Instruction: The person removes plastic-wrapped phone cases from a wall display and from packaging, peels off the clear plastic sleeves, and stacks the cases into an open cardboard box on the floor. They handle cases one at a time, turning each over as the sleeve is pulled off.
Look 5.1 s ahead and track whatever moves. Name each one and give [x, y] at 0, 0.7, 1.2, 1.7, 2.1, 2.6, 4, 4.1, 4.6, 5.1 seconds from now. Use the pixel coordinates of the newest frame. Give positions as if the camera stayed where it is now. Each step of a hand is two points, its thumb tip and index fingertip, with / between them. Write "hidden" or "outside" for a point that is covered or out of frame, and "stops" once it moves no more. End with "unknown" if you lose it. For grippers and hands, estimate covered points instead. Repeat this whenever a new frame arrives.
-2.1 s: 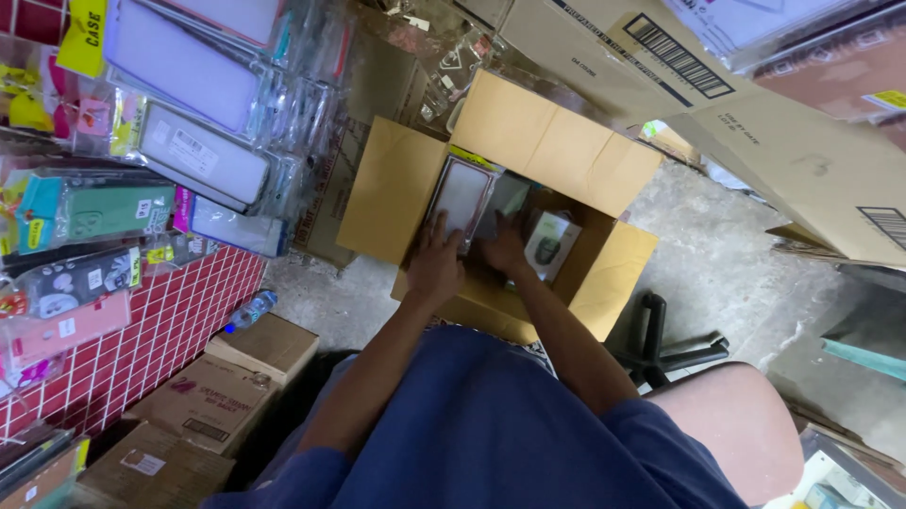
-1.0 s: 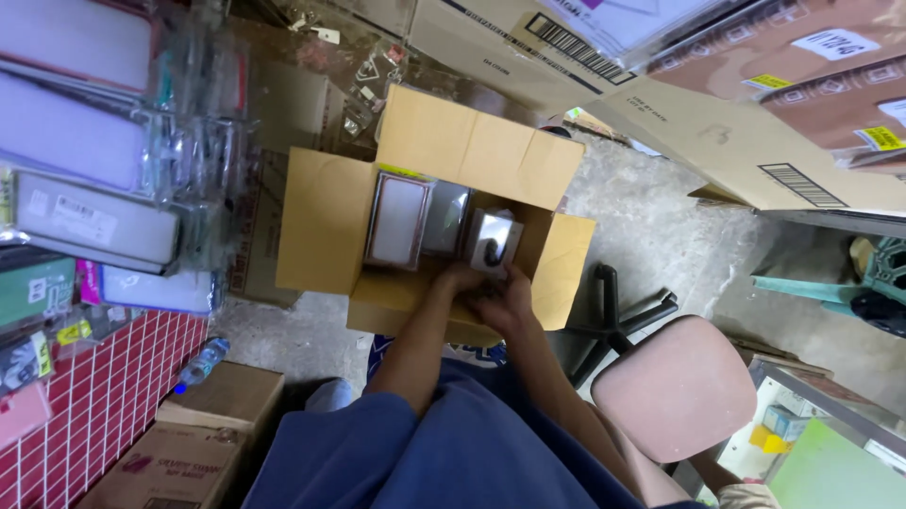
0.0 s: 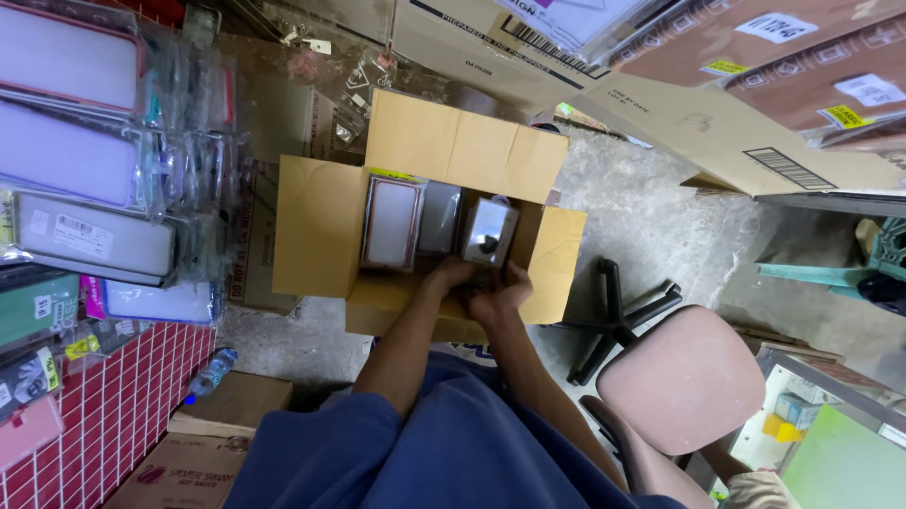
left hand: [483, 270]/[480, 269] [483, 267]/[478, 275] [477, 260]/[479, 267] [478, 260]/[470, 266] [475, 262]/[470, 265] [475, 262]/[471, 265] [435, 225]/[461, 226] [435, 225]/[461, 238] [456, 228]/[471, 233] [460, 223]/[472, 239]
right hand: [509, 265]/[492, 256] [503, 261]/[492, 256] [505, 262]/[493, 250] [498, 261]/[476, 253] [507, 256]/[494, 248] [507, 255]/[490, 244] [463, 276]/[449, 250] [474, 280]/[460, 253] [492, 270]/[492, 248] [498, 268]/[521, 224]

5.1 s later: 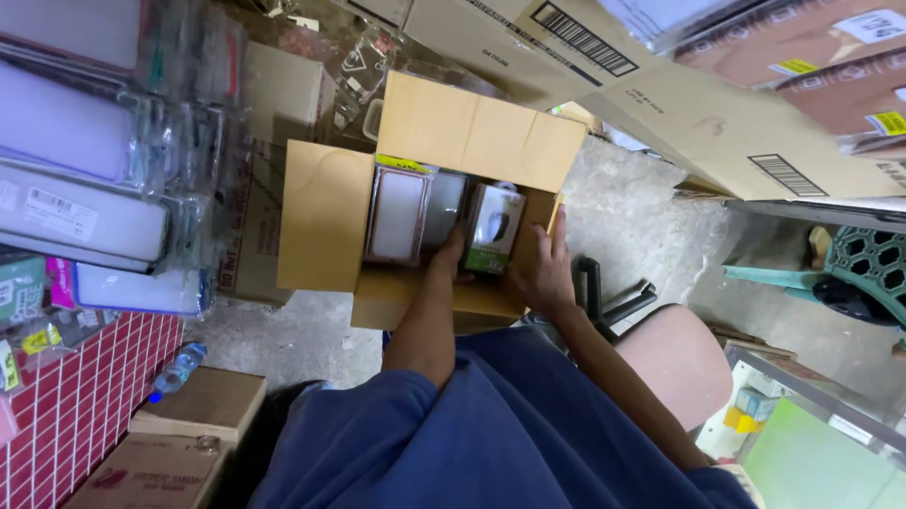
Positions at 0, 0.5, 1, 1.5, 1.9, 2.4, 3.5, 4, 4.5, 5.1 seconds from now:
left hand: [463, 222]/[473, 239] [447, 226]/[461, 242] [449, 229]/[455, 243] [447, 236]/[466, 247] [465, 223]/[479, 231] [468, 212]/[488, 224] [460, 230]/[477, 232] [460, 229]/[475, 220] [467, 227]/[482, 219] [473, 239]/[481, 233]
right hand: [511, 268]/[536, 223] [509, 273]/[536, 226] [511, 275]/[534, 227] [506, 275]/[531, 228] [508, 274]/[533, 227] [509, 271]/[533, 224] [501, 271]/[523, 224] [468, 263]/[452, 237] [472, 254]/[452, 220] [491, 259]/[456, 208]

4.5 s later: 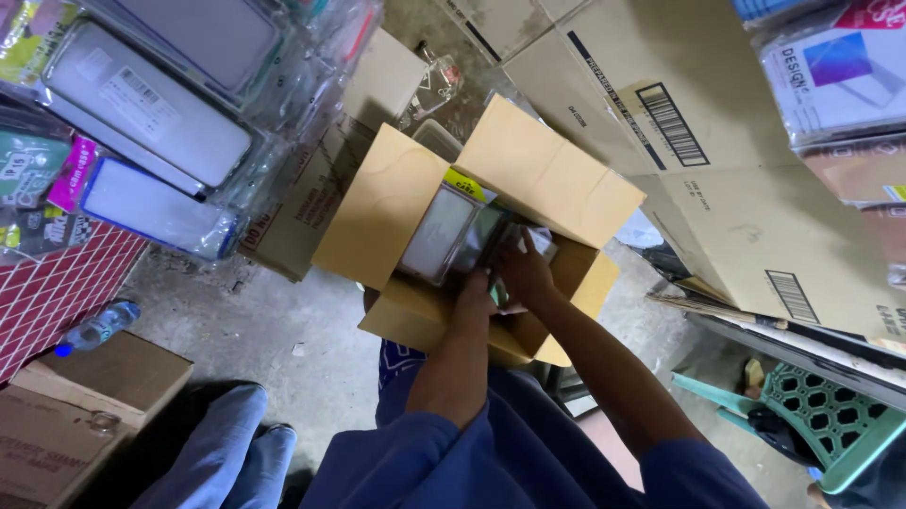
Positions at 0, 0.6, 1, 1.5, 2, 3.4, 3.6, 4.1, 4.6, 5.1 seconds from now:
stack of white-and-green packaged phone cases: [521, 262] [512, 272] [525, 266] [532, 276] [518, 281] [526, 280] [529, 281] [545, 283] [554, 281] [544, 273]
left hand: [487, 262]/[503, 259] [488, 275]/[495, 271] [503, 267]/[503, 267] [534, 271]/[509, 255] [543, 264]/[537, 235] [552, 270]/[544, 236] [552, 273]/[544, 237] [558, 285]/[550, 236] [550, 303]/[571, 247] [549, 282]/[523, 239]
right hand: [503, 290]/[494, 251] [521, 301]/[503, 241] [505, 284]/[503, 244] [532, 309]/[513, 297] [525, 294]/[505, 282] [541, 297]/[520, 279] [544, 297]/[524, 281] [556, 296]/[533, 277] [544, 299]/[530, 272] [537, 300]/[527, 274]

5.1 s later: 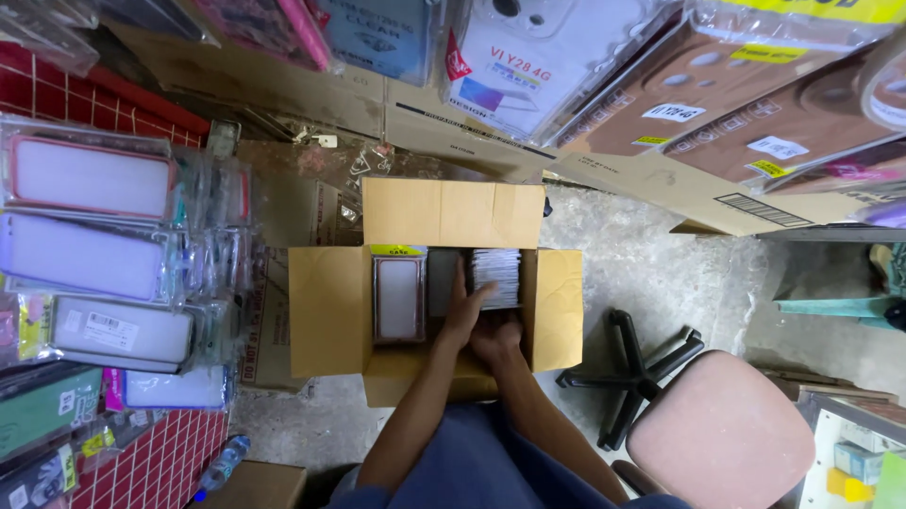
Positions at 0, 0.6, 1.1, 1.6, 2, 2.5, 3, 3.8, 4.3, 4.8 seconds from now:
stack of white-and-green packaged phone cases: [495, 279] [495, 279] [502, 281] [500, 276] [502, 273] [504, 267] [497, 269] [504, 260] [504, 269] [493, 277]
left hand: [494, 287]/[462, 258] [461, 258]/[491, 258] [468, 259]/[491, 257] [455, 280]/[467, 278] [457, 279]/[469, 271] [470, 270]/[486, 267] [464, 332]/[449, 317] [440, 391]/[421, 384] [442, 377]/[425, 347] [359, 325]/[346, 292]
right hand: [505, 303]/[487, 284] [513, 299]/[543, 263] [520, 295]/[519, 278] [518, 290]/[515, 277] [517, 289]/[516, 273] [512, 284]/[512, 268] [466, 343]/[456, 310] [477, 315]/[470, 305] [475, 333]/[461, 309] [484, 302]/[490, 242]

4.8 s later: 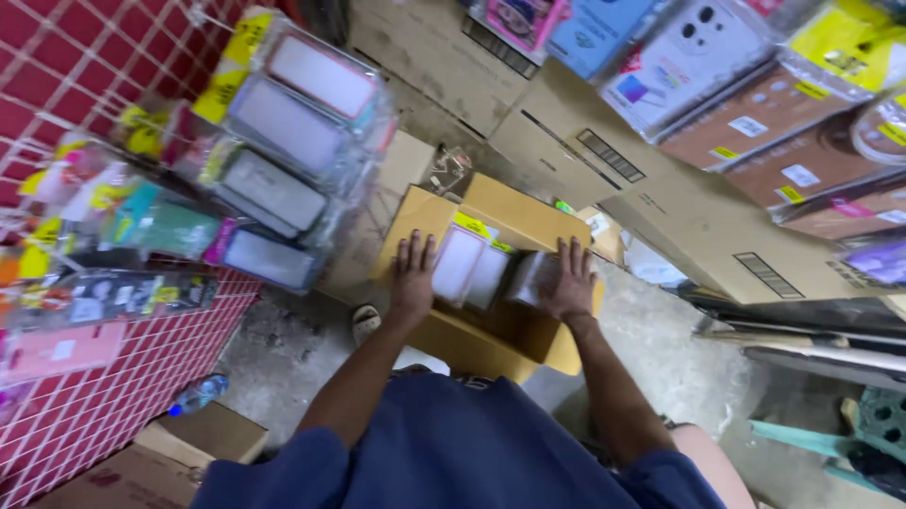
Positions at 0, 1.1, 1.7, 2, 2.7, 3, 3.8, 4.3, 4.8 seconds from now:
grey phone case with dragon print: [273, 189] [252, 203] [271, 220] [279, 227] [376, 227] [458, 244] [483, 354] [458, 342] [448, 355]
clear plastic sleeve: [265, 184] [245, 198] [258, 209] [281, 215] [291, 254] [350, 252] [419, 240] [403, 243] [417, 258]
left hand: [427, 272]/[430, 239] [280, 237]/[279, 236] [287, 242]/[290, 246] [290, 251]/[300, 255] [283, 259]/[274, 245] [344, 280]/[331, 251] [434, 300]/[424, 274] [425, 337]/[416, 281] [419, 335]/[435, 313]
right hand: [538, 290]/[563, 240] [278, 254]/[272, 209] [292, 263]/[289, 224] [296, 270]/[298, 233] [417, 258]/[366, 249] [511, 284]/[447, 266] [505, 406]/[509, 372] [463, 397]/[479, 367] [436, 411]/[458, 378]

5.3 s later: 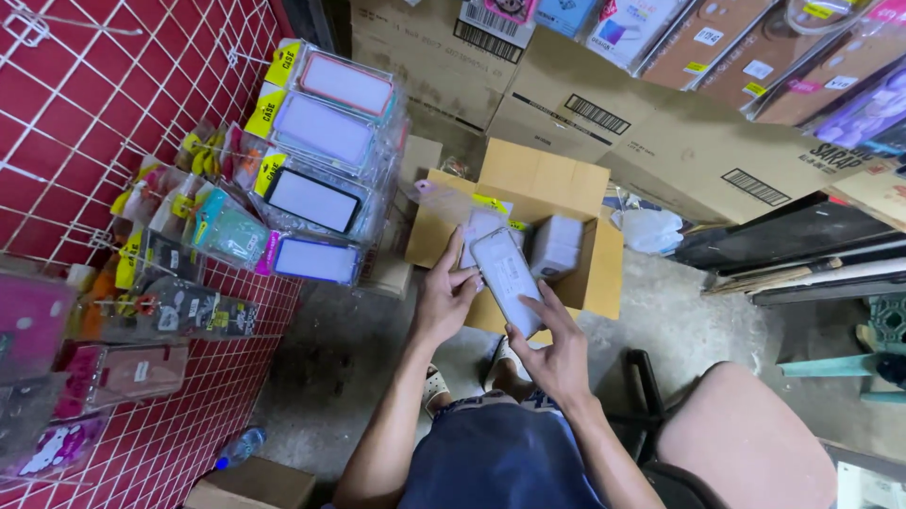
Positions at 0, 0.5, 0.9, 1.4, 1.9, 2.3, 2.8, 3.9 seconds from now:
grey phone case with dragon print: [508, 281] [491, 275] [494, 269] [517, 264] [531, 253] [578, 249] [562, 259] [512, 238]
clear plastic sleeve: [464, 219] [466, 213] [485, 243] [513, 254] [528, 247] [577, 239] [563, 252] [512, 235]
left hand: [477, 279]/[454, 226] [469, 305]/[449, 243] [475, 321]/[464, 249] [505, 334]/[490, 269] [514, 292]/[498, 266] [569, 288]/[552, 263] [552, 295]/[536, 272] [502, 233]/[509, 219]
right hand: [509, 329]/[522, 297] [499, 338]/[508, 304] [510, 323]/[517, 290] [530, 320]/[537, 291] [541, 346]/[552, 300] [591, 301]/[597, 300] [579, 300]/[583, 291] [495, 271]/[513, 257]

